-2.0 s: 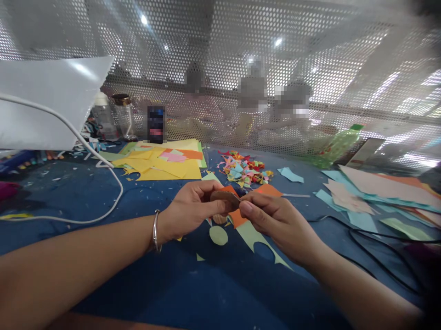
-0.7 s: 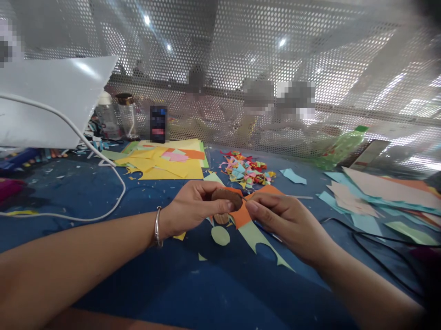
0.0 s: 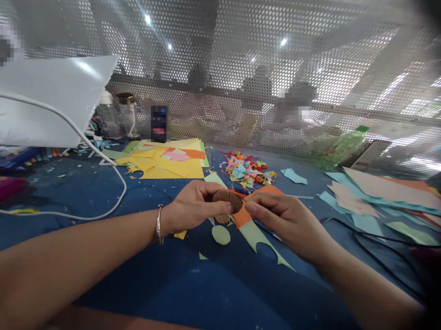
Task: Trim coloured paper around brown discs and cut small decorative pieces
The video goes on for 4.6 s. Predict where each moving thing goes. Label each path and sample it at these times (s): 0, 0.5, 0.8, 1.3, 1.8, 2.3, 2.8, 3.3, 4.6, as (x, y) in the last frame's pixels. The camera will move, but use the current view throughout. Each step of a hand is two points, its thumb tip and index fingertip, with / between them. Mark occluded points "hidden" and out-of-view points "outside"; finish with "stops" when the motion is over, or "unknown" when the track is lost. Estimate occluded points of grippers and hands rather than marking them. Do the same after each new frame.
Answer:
brown cardboard disc: (228, 200) (228, 202) (228, 203) (228, 204) (228, 205) (228, 206) (227, 208) (229, 214) (225, 211)
dark thread snips: (247, 198) (247, 198) (248, 199) (247, 200) (247, 200) (247, 201) (249, 195) (251, 204) (247, 210)
left hand: (236, 209)/(236, 206) (237, 212)/(234, 212) (236, 213)/(234, 216) (232, 218)/(233, 216) (231, 220)/(232, 217) (231, 221)/(233, 219) (232, 224)/(235, 222) (228, 230)/(230, 232) (232, 225)/(220, 223)
right hand: (243, 203)/(254, 225) (242, 204)/(249, 224) (242, 206)/(252, 225) (241, 206)/(249, 226) (241, 208)/(250, 226) (240, 207)/(251, 226) (244, 198)/(253, 213) (236, 210)/(239, 215) (239, 214)/(247, 229)

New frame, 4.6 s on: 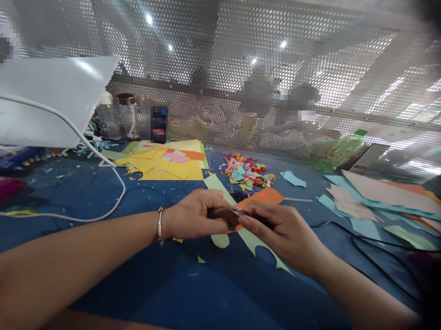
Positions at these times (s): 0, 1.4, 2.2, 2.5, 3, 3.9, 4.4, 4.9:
brown cardboard disc: (224, 214) (226, 215) (225, 216) (224, 215) (223, 211) (199, 212) (196, 207) hidden
dark thread snips: (247, 214) (250, 212) (250, 215) (250, 214) (247, 202) (244, 255) stops
orange paper strip: (261, 198) (261, 198) (261, 198) (261, 198) (261, 198) (261, 198) (261, 198) (252, 210)
left hand: (232, 229)/(219, 227) (225, 225)/(223, 225) (232, 228)/(226, 228) (231, 227)/(223, 229) (225, 224)/(224, 219) (196, 206)/(194, 201) (201, 217)/(195, 204) (200, 205)/(202, 203)
right hand: (238, 218)/(246, 233) (240, 214)/(242, 226) (238, 218)/(247, 232) (239, 217)/(247, 232) (243, 207)/(251, 224) (232, 262)/(242, 259) (234, 263)/(242, 263) (262, 220)/(256, 220)

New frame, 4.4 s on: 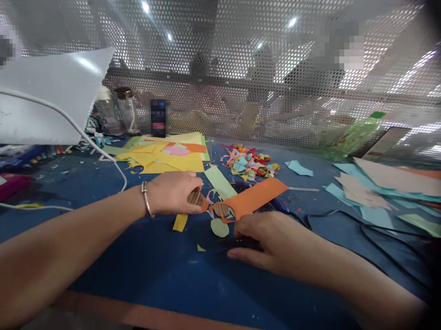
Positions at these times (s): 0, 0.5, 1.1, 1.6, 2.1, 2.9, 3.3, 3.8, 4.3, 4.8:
brown cardboard disc: (196, 198) hidden hidden hidden (176, 185) stops
orange paper circle: (203, 205) (199, 207) (199, 207) (199, 207) (199, 207) (199, 207) (200, 209) (198, 188) (218, 202) (218, 197)
orange paper strip: (255, 197) (251, 199) (235, 200) (224, 192) (233, 180) (186, 155) stops
green paper strip with cutouts: (221, 182) (221, 182) (221, 182) (221, 182) (245, 214) (205, 158) stops
left hand: (200, 208)/(195, 196) (199, 195)/(202, 194) (216, 191)/(211, 184) (219, 197)/(220, 194) (210, 179)/(212, 176) (179, 160)/(178, 151) (203, 210)/(200, 198) (202, 188)/(202, 175) (222, 192)/(218, 184) (224, 194)/(221, 188)
right hand: (232, 251)/(241, 251) (262, 209)/(257, 210) (241, 203)/(243, 209) (238, 200)/(236, 204) (251, 186)/(250, 190) (244, 197)/(246, 204) (239, 219)/(244, 227) (233, 222)/(238, 231) (232, 213)/(225, 212) (235, 207)/(232, 211)

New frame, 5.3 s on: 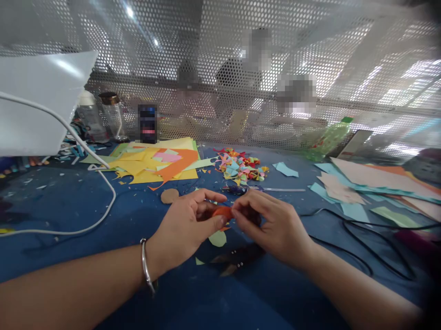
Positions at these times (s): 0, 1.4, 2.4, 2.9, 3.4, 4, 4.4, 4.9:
orange paper circle: (222, 214) (219, 213) (220, 212) (220, 212) (218, 218) (218, 219) (223, 222) (212, 215)
left hand: (234, 220)/(226, 203) (228, 221)/(222, 198) (230, 220)/(222, 208) (232, 222)/(224, 219) (228, 230)/(223, 223) (213, 226)/(212, 220) (225, 222)/(224, 209) (217, 211)/(213, 210)
right hand: (236, 210)/(236, 218) (230, 213)/(234, 223) (230, 219)/(233, 228) (228, 219)/(232, 229) (227, 221)/(231, 231) (229, 222)/(231, 231) (228, 227)/(231, 234) (233, 215)/(232, 219)

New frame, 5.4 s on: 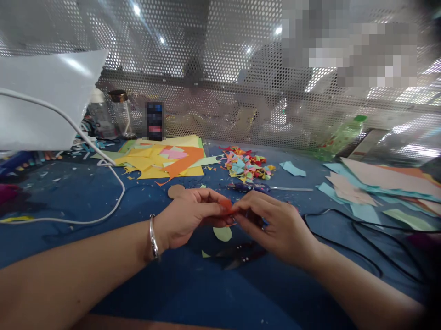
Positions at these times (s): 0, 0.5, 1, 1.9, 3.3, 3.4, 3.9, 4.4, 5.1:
orange paper circle: (225, 206) (233, 205) (232, 204) (228, 212) (235, 213) (234, 215) (238, 225) stops
green paper circle: (223, 233) (223, 233) (223, 233) (223, 233) (223, 233) (223, 233) (223, 233) (223, 233) (226, 212)
brown cardboard disc: hidden hidden hidden hidden hidden hidden (225, 214) (216, 209) hidden
left hand: (233, 208)/(228, 205) (239, 213)/(233, 208) (233, 211)/(232, 210) (242, 226)/(230, 225) (250, 223)/(239, 235) (245, 223)/(236, 235) (222, 210)/(223, 204) (214, 215)/(215, 209) (222, 211)/(221, 203)
right hand: (238, 214)/(231, 216) (235, 208)/(235, 212) (233, 207)/(235, 211) (235, 212)/(238, 218) (238, 206)/(244, 217) (239, 207)/(244, 218) (242, 217)/(248, 225) (245, 218)/(249, 226) (246, 206)/(244, 210)

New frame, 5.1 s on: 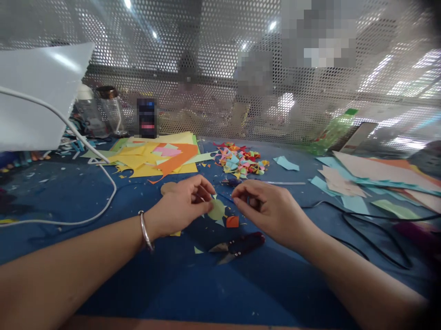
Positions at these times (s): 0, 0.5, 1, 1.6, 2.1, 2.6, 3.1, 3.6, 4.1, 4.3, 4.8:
green paper circle: (216, 209) (216, 201) (220, 205) (220, 203) (218, 211) (220, 210) (218, 211) (218, 214) (224, 213) (225, 213) (213, 197)
left hand: (213, 208)/(213, 199) (221, 201)/(218, 194) (226, 215)/(228, 204) (220, 211)/(227, 203) (217, 217)/(227, 199) (220, 213)/(223, 203) (217, 215)/(220, 199) (209, 216)/(218, 206) (218, 215)/(222, 214) (221, 218)/(226, 216) (219, 201)/(211, 199)
right hand: (237, 202)/(235, 205) (230, 208)/(227, 213) (231, 206)/(231, 212) (230, 205)/(229, 206) (231, 211)/(233, 219) (229, 214)/(232, 222) (228, 214)/(232, 222) (227, 218)/(230, 225) (229, 219)/(231, 225) (232, 220)/(237, 227) (235, 205)/(233, 211)

